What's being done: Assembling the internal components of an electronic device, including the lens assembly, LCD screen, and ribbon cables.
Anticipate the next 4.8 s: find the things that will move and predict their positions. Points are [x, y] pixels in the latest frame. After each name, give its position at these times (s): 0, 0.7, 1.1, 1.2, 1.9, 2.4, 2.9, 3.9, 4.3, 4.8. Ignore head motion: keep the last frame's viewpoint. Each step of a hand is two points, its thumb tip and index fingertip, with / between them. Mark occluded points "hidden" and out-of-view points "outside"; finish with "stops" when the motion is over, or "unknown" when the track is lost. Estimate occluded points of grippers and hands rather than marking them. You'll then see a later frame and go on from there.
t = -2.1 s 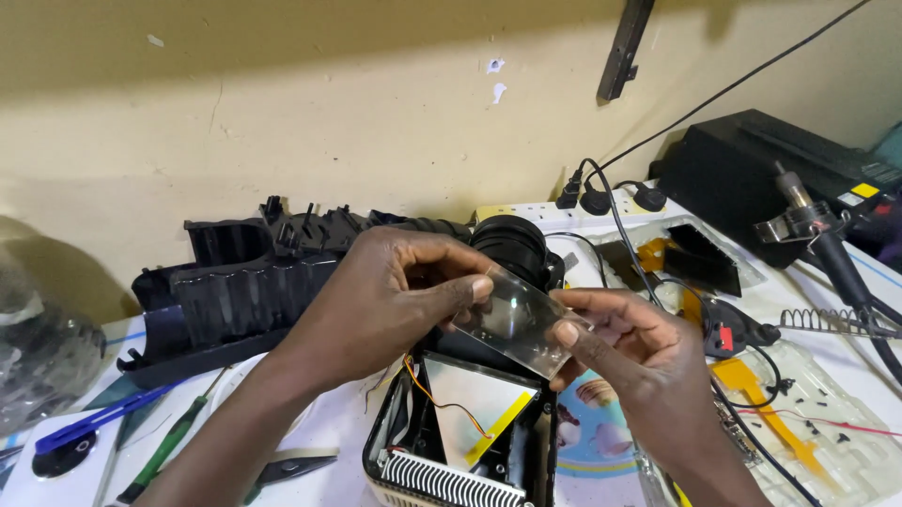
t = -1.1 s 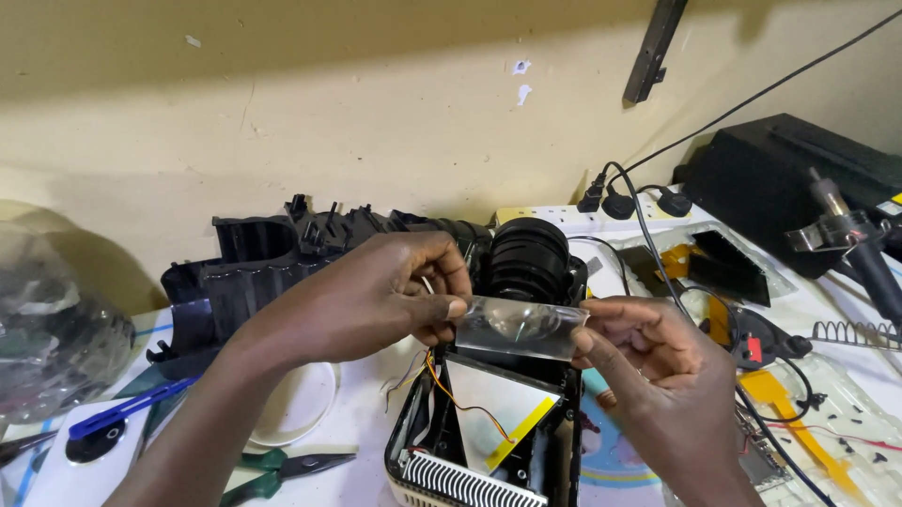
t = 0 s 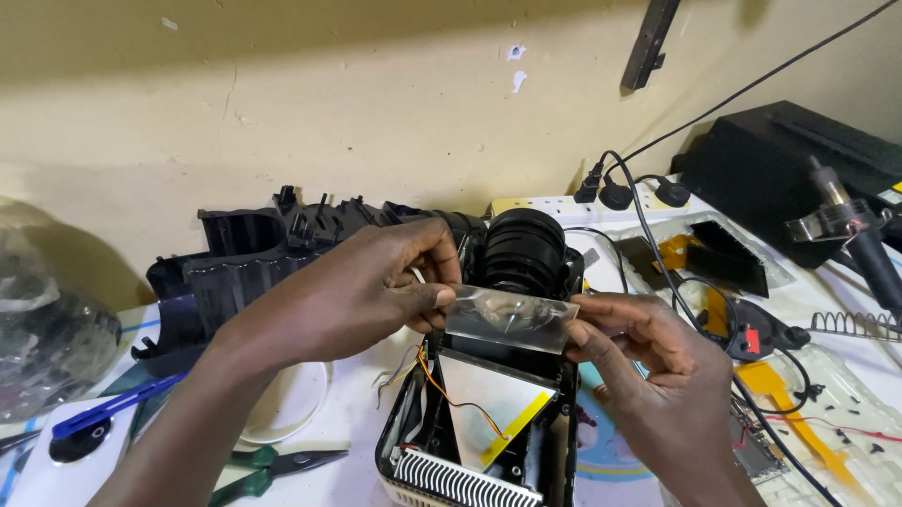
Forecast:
clear rectangular Fresnel lens: [509, 318] [508, 324] [507, 322] [508, 322] [508, 326] [507, 327] [498, 352] [500, 355] [508, 355] [539, 390]
open projector housing with black lens barrel: [490, 363] [490, 363] [490, 363] [490, 363] [490, 363] [490, 363] [490, 363] [493, 365] [502, 355] [554, 337]
left hand: [455, 287]/[449, 301] [448, 296]/[443, 307] [451, 297]/[442, 309] [450, 297]/[443, 311] [450, 300]/[440, 308] [450, 299]/[441, 310] [446, 315]/[444, 327] [477, 258]/[462, 249] [468, 273]/[459, 228] [505, 289]/[430, 142]
right hand: [574, 331]/[578, 305] [573, 338]/[577, 309] [575, 337]/[580, 307] [576, 338]/[580, 307] [573, 344]/[579, 315] [573, 345]/[580, 320] [564, 356]/[556, 339] [570, 328]/[575, 357] [580, 348]/[558, 293] [622, 369]/[624, 257]

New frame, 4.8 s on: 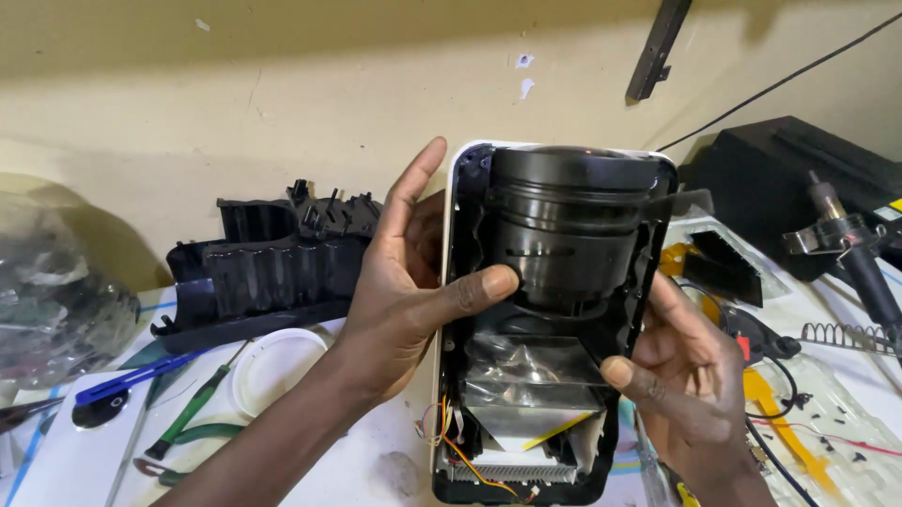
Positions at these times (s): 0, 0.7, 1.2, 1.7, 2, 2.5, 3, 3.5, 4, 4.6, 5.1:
clear rectangular Fresnel lens: [530, 375] [540, 378] [533, 346] [538, 342] [535, 341] [525, 339] [509, 340] [515, 350] [499, 358] [505, 362] [516, 361]
open projector housing with black lens barrel: [547, 327] [552, 318] [533, 304] [531, 301] [531, 301] [520, 302] [504, 310] [515, 314] [499, 341] [505, 358] [514, 359]
left hand: [501, 275]/[440, 142] [512, 274]/[461, 118] [486, 226]/[441, 114] [489, 224]/[437, 114] [488, 221]/[435, 113] [469, 210]/[425, 120] [448, 201]/[424, 133] [460, 212]/[436, 132] [478, 257]/[447, 192] [480, 261]/[457, 242] [458, 253]/[448, 248]
right hand: [608, 359]/[617, 257] [619, 362]/[610, 258] [617, 326]/[583, 263] [620, 333]/[581, 272] [587, 361]/[571, 278] [558, 381]/[560, 294] [556, 382]/[569, 278] [602, 338]/[597, 275] [582, 337]/[577, 291] [577, 329]/[562, 297] [762, 299]/[746, 279]

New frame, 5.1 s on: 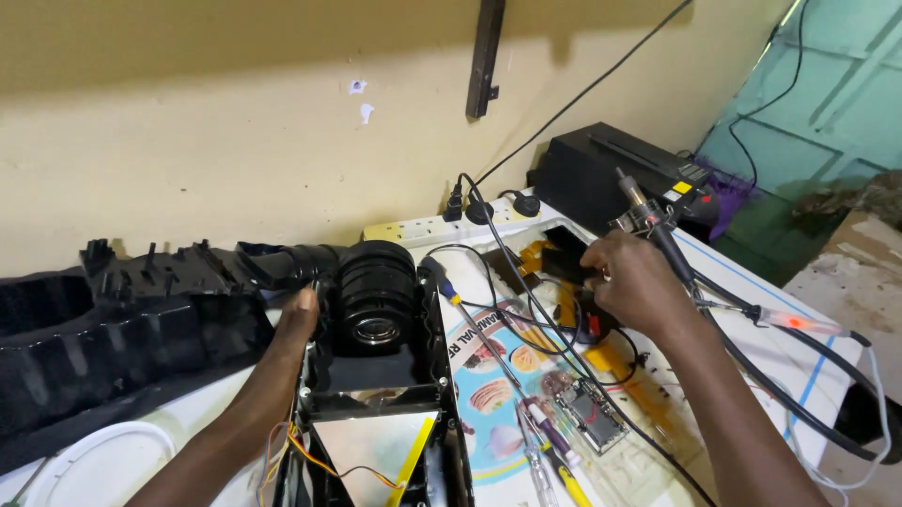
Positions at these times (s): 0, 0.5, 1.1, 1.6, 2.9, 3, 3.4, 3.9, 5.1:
LCD panel with orange ribbon cable: [567, 266] [566, 255] [590, 208] [515, 224] outside outside [540, 85] [429, 247] [416, 259]
left hand: [305, 296]/[304, 287] [312, 295]/[312, 280] [365, 272]/[374, 231] [433, 251]/[438, 261] [420, 249]/[412, 191] [420, 250]/[415, 192] [419, 252]/[278, 129] [395, 244]/[399, 234] [381, 251]/[380, 236]
right hand: [595, 284]/[581, 268] [588, 269]/[581, 272] [643, 162]/[645, 158] [576, 155]/[562, 148] [858, 59]/[855, 75] [815, 71]/[805, 77] [624, 149]/[620, 153] [501, 228]/[498, 231] [519, 267]/[540, 264]

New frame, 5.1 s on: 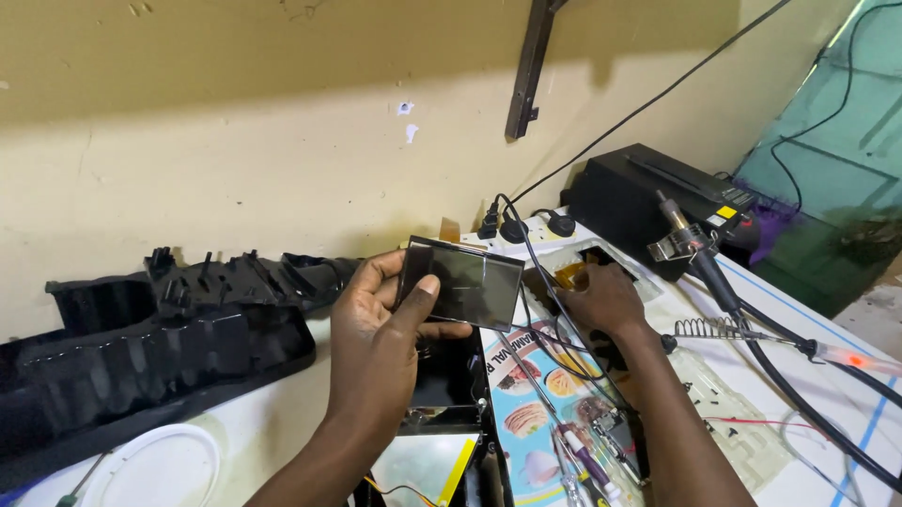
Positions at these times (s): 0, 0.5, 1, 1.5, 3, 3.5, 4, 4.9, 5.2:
LCD panel with orange ribbon cable: [545, 290] [544, 290] [552, 275] [770, 72] [868, 63] [740, 105] [587, 181] [568, 278] [537, 284]
left hand: [432, 276]/[428, 261] [433, 278]/[429, 259] [432, 279]/[431, 261] [434, 280]/[430, 264] [438, 283]/[435, 266] [438, 284]/[435, 270] [437, 282]/[434, 266] [434, 281]/[427, 260] [432, 290]/[454, 267]
right hand: [556, 291]/[577, 288] [530, 304]/[577, 300] [568, 275]/[575, 265] [787, 141]/[808, 132] outside [806, 128]/[818, 92] [672, 164]/[687, 156] [619, 247]/[618, 226] [593, 257]/[585, 245]

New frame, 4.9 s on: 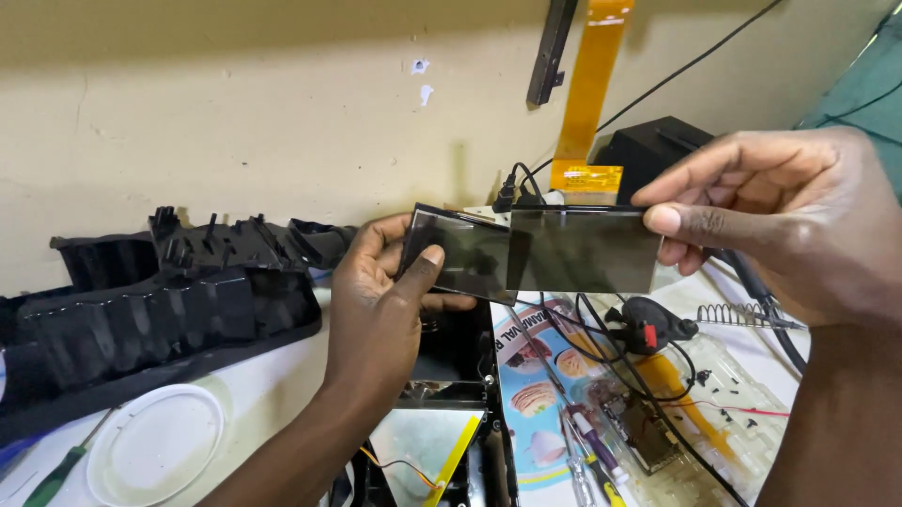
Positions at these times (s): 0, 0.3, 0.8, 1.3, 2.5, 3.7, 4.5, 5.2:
LCD panel with orange ribbon cable: [459, 255] [461, 258] [474, 261] [494, 259] [501, 258] [498, 266] [500, 264] [484, 258]
LCD panel with orange ribbon cable: [584, 249] [550, 254] [550, 244] [564, 224] [548, 241] [535, 249] [595, 199] [616, 212]
left hand: [438, 249]/[432, 227] [435, 259]/[460, 236] [448, 260]/[460, 205] [446, 252]/[435, 185] [452, 269]/[481, 255] [459, 249]/[467, 292] [457, 267]/[455, 218] [442, 254]/[435, 219]
right hand: [643, 218]/[644, 196] [613, 229]/[604, 217] [617, 217]/[605, 206] [629, 208]/[621, 189] [616, 214]/[603, 200] [582, 235]/[584, 228] [658, 201]/[658, 188] [648, 216]/[644, 214]

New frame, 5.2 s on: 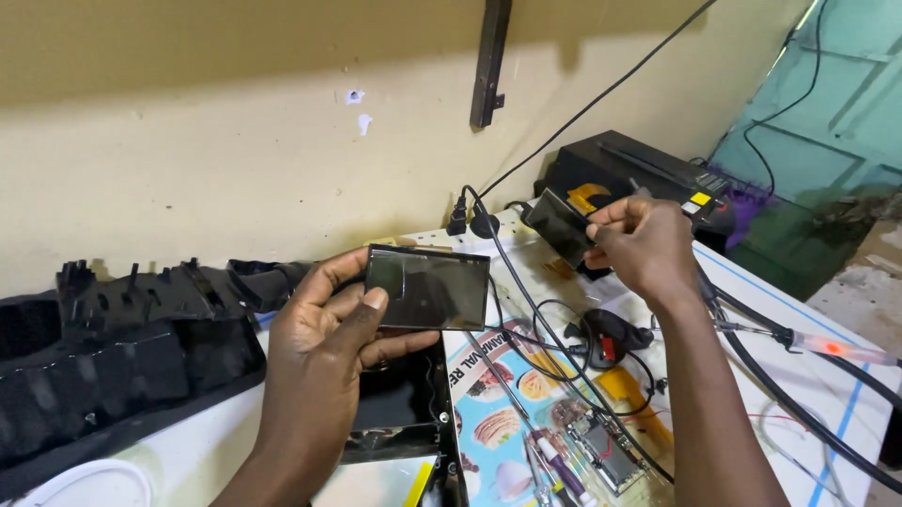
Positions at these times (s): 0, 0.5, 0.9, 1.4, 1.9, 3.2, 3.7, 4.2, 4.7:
LCD panel with orange ribbon cable: [427, 289] [426, 291] [426, 290] [427, 290] [409, 276] [415, 281] [368, 378] [364, 421] [358, 426]
LCD panel with orange ribbon cable: [562, 227] [527, 276] [522, 283] [520, 285] [495, 283] stops
left hand: [379, 290]/[374, 252] [379, 293]/[380, 257] [379, 291]/[380, 257] [377, 290]/[375, 252] [350, 271]/[364, 258] [348, 271]/[366, 254] [308, 328]/[316, 349] [198, 240]/[202, 280] [225, 249]/[227, 288]
right hand: [593, 229]/[590, 227] [556, 276]/[554, 269] [551, 286]/[547, 279] [551, 289]/[548, 290] [530, 215]/[531, 217] [456, 274]/[463, 263] [416, 365]/[424, 368] [398, 403]/[418, 406] [389, 400]/[407, 409]

